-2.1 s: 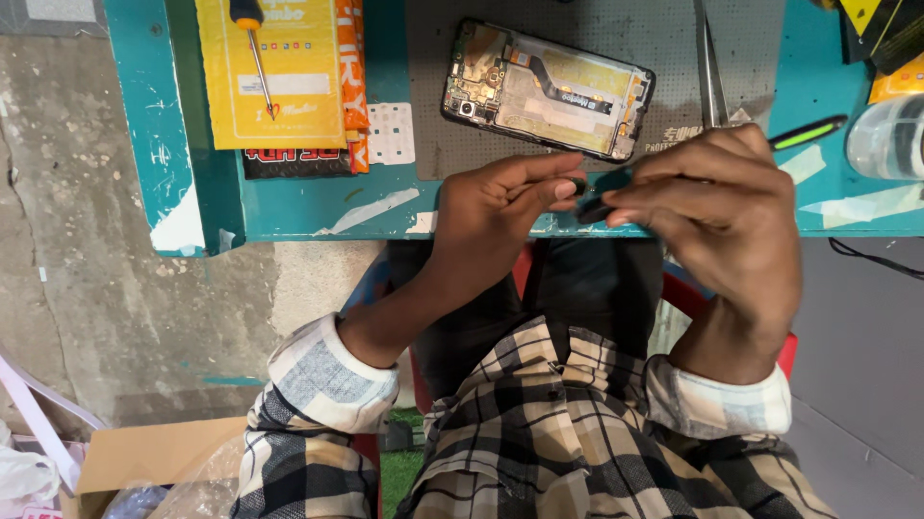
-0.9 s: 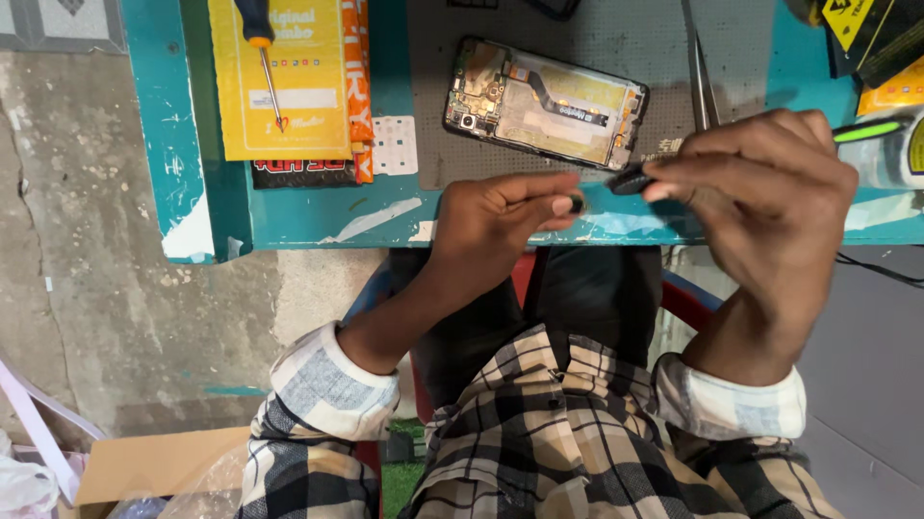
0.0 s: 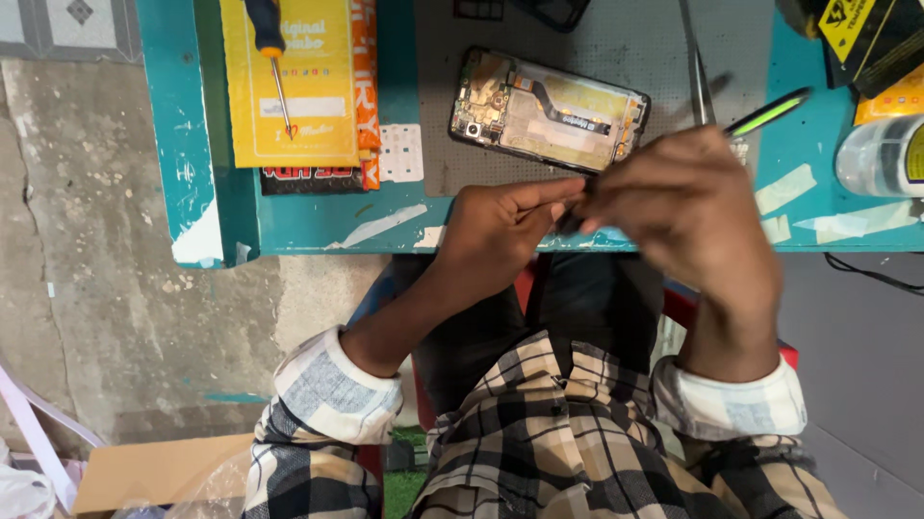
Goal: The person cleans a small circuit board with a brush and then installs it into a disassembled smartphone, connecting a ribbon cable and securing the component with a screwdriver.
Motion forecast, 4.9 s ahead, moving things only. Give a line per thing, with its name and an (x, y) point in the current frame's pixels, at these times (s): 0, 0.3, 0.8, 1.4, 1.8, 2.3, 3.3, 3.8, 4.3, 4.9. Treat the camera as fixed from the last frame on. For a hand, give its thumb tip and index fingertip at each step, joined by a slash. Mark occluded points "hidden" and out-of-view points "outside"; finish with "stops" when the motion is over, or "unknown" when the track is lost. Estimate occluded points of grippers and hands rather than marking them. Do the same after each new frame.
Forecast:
green and black brush: (693, 150) (738, 138) (841, 86) (822, 102) stops
small green circuit board: (569, 211) (577, 209) (578, 202) (585, 198) (593, 202) (639, 177) (606, 222) (658, 201) (662, 181) (646, 172)
left hand: (555, 207)/(578, 183) (564, 208)/(586, 187) (556, 199)/(571, 176) (561, 202)/(575, 183) (561, 204)/(580, 188) (559, 204)/(573, 170) (572, 234)/(589, 210) (589, 252)/(595, 221) (578, 181)/(619, 102) (557, 210)/(622, 139)
right hand: (605, 205)/(596, 199) (639, 160)/(625, 181) (820, 115)/(849, 64) (610, 208)/(614, 186) (615, 201)/(617, 197) (660, 178)/(655, 179) (629, 220)/(633, 199) (673, 193)/(689, 180) (659, 191)/(688, 154) (659, 180)/(681, 150)

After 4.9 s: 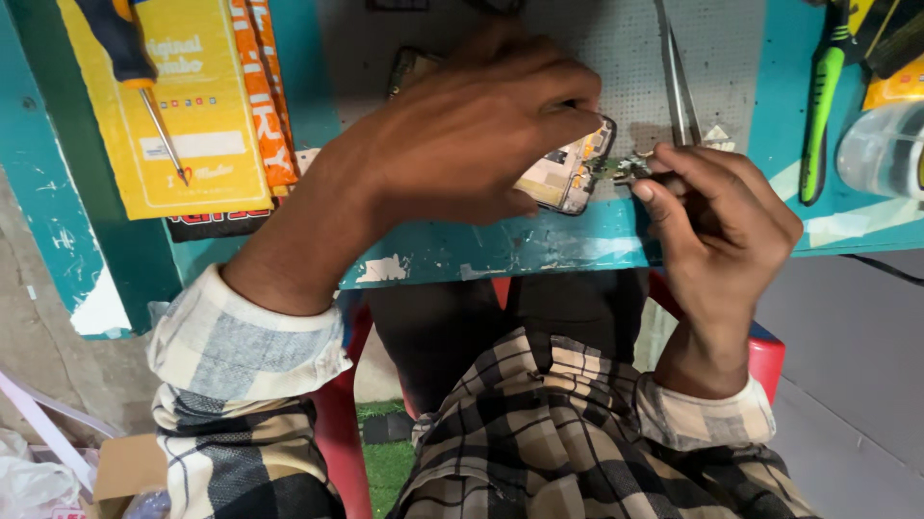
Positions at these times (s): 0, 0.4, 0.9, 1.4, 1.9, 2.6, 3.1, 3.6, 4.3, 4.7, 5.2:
small green circuit board: (621, 169) (610, 164) (601, 191) (594, 190) (593, 188) (591, 188) stops
left hand: (524, 216)/(591, 136) (524, 222)/(592, 136) (527, 219)/(590, 139) (531, 209)/(594, 137) (531, 208)/(586, 140) (538, 198)/(576, 145) (529, 189)/(575, 138) (534, 192)/(579, 136) (534, 219)/(575, 181) (539, 237)/(555, 194) (553, 211)/(589, 172)
right hand: (636, 177)/(660, 145) (620, 184)/(623, 150) (608, 216)/(603, 199) (582, 234)/(633, 155) (574, 219)/(637, 142) (571, 222)/(596, 191) (566, 229)/(591, 190) (563, 225)/(594, 194) (569, 221)/(623, 170) (570, 222)/(619, 179) (565, 221)/(603, 183)

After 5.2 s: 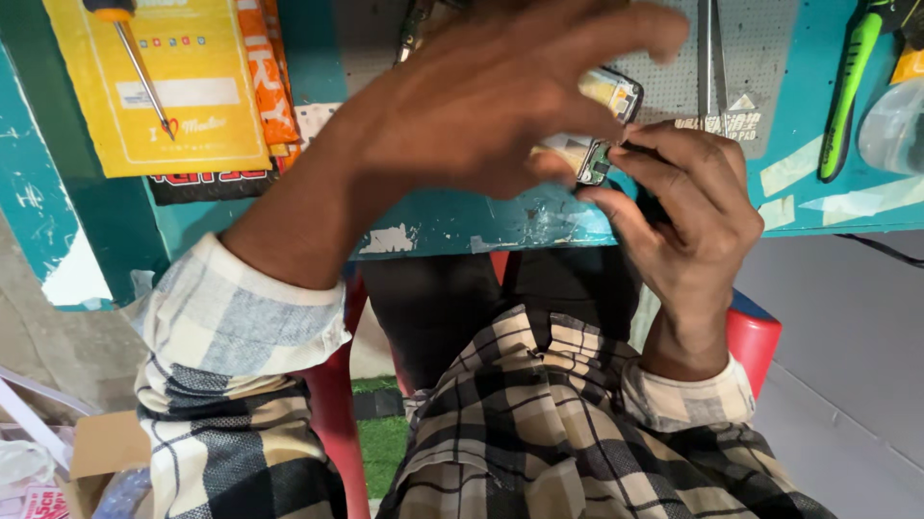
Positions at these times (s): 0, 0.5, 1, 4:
small green circuit board: (598, 159) (606, 154) (610, 159) (694, 149)
disassembled smartphone: (517, 89) (517, 89) (517, 91) (524, 107)
left hand: (564, 183)/(605, 141) (572, 165)/(605, 124) (573, 170)/(609, 128) (623, 26)/outside
right hand: (575, 194)/(617, 153) (567, 205)/(633, 126) (566, 197)/(642, 130) (702, 147)/(735, 141)

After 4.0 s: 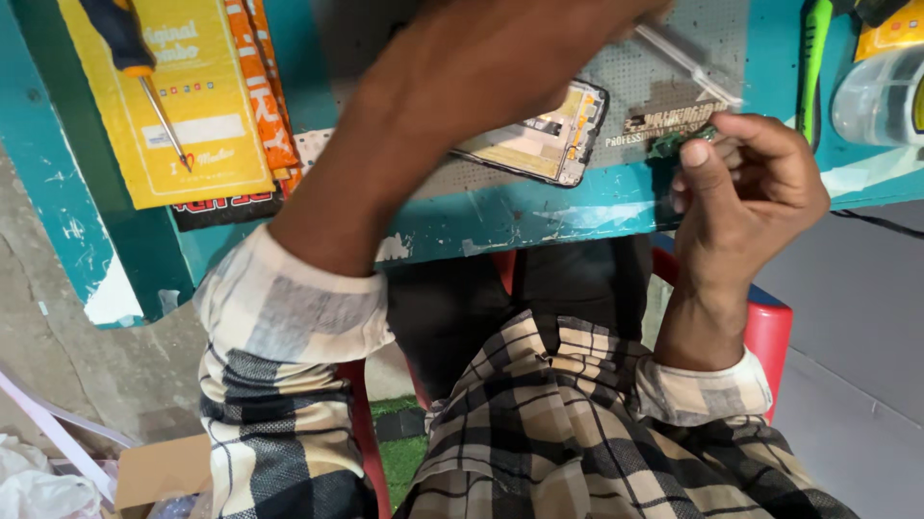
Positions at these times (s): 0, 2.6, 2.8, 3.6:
small green circuit board: (679, 143) (589, 152) (587, 153) (584, 162)
metal tweezers: (657, 40) hidden (565, 85) (564, 86)
right hand: (686, 140)/(718, 131) (592, 152)/(607, 130) (588, 155)/(605, 127) (591, 173)/(602, 159)

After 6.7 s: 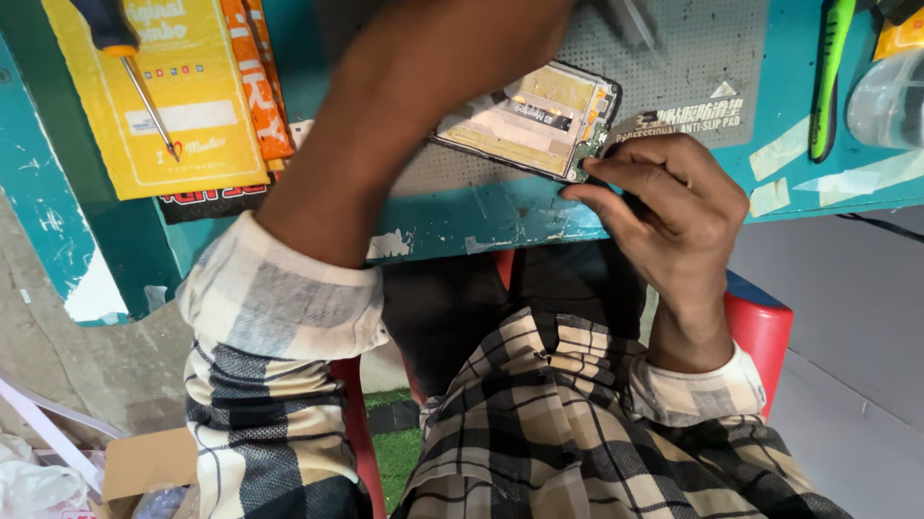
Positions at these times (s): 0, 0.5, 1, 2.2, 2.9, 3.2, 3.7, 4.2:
small green circuit board: (585, 156) (584, 153) (584, 156) (581, 158) (569, 148) (577, 132) (647, 156) (602, 165)
disassembled smartphone: (501, 107) (501, 107) (502, 103) (501, 101) (487, 94) (486, 100) (561, 196) (569, 269)
right hand: (567, 193)/(598, 162) (557, 190)/(592, 176) (554, 191)/(591, 185) (555, 190)/(592, 188) (546, 181)/(582, 163) (561, 170)/(599, 145) (666, 175)/(666, 153) (647, 160)/(638, 139)

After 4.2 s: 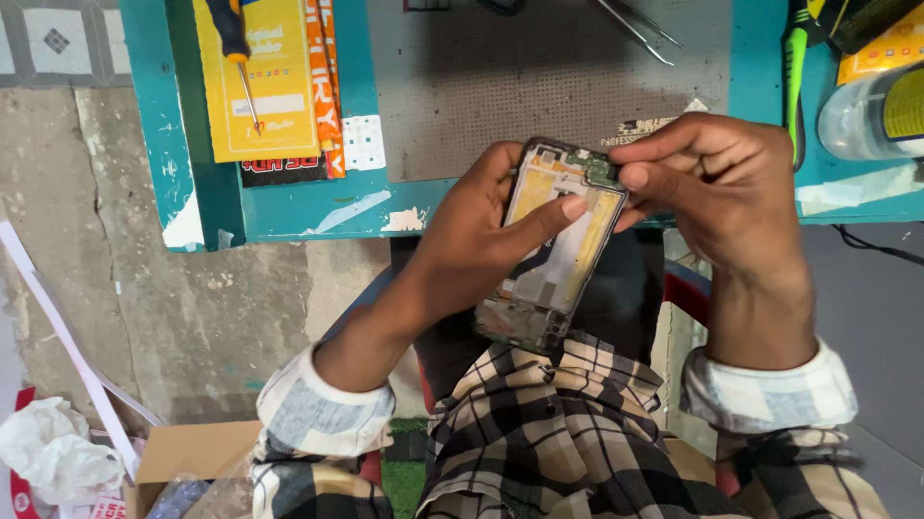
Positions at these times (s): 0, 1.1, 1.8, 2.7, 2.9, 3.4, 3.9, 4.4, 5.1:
small green circuit board: (592, 166) (559, 150) (586, 203) (584, 237) (584, 239) (579, 240) (575, 242) (571, 243) (644, 71)
disassembled smartphone: (553, 245) (549, 221) (561, 234) (563, 239) (562, 239) (562, 239) (561, 244) (550, 242) (569, 108)
left hand: (584, 207)/(568, 166) (549, 180)/(525, 177) (565, 231)/(547, 204) (561, 246)/(544, 222) (559, 247)/(543, 223) (554, 248)/(539, 225) (559, 256)/(539, 225) (551, 246)/(534, 218) (553, 193)/(508, 70)
right hand: (635, 166)/(628, 149) (605, 220)/(593, 190) (619, 244)/(619, 199) (612, 249)/(633, 230) (609, 253)/(630, 230) (610, 255)/(631, 229) (608, 262)/(626, 241) (597, 264)/(619, 241) (610, 140)/(601, 120)

